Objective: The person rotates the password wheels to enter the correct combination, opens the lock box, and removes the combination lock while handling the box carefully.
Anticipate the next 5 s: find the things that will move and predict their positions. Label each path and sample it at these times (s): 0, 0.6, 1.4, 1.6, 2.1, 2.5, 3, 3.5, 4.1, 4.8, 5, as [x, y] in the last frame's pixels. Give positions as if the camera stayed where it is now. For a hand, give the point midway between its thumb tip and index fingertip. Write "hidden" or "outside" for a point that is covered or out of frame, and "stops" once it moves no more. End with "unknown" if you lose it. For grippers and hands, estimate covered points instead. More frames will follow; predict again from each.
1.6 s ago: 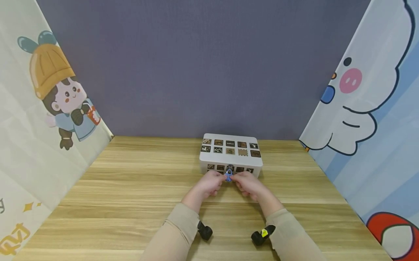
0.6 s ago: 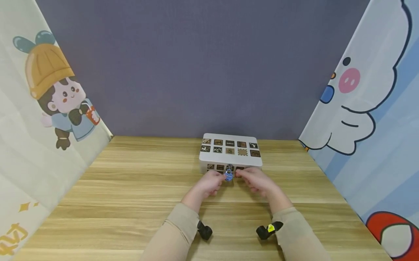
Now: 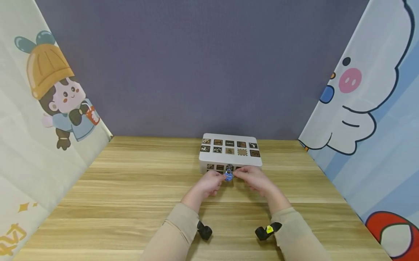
right hand: [236, 174] [231, 178] [232, 182] [232, 182] [231, 182] [232, 182] [233, 182] [232, 182] [235, 177] stops

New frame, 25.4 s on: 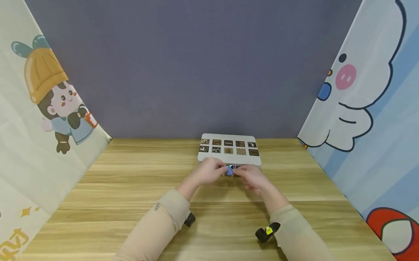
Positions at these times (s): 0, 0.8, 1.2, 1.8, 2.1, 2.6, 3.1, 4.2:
small blue combination padlock: [230, 172] [225, 170] [220, 174] [216, 185] [214, 191] [212, 199] [212, 204] [212, 206]
left hand: [229, 172] [223, 169] [217, 174] [213, 186] [211, 192] [206, 200] [205, 204] [205, 200]
right hand: [234, 174] [231, 171] [227, 174] [222, 185] [221, 190] [218, 198] [218, 202] [221, 198]

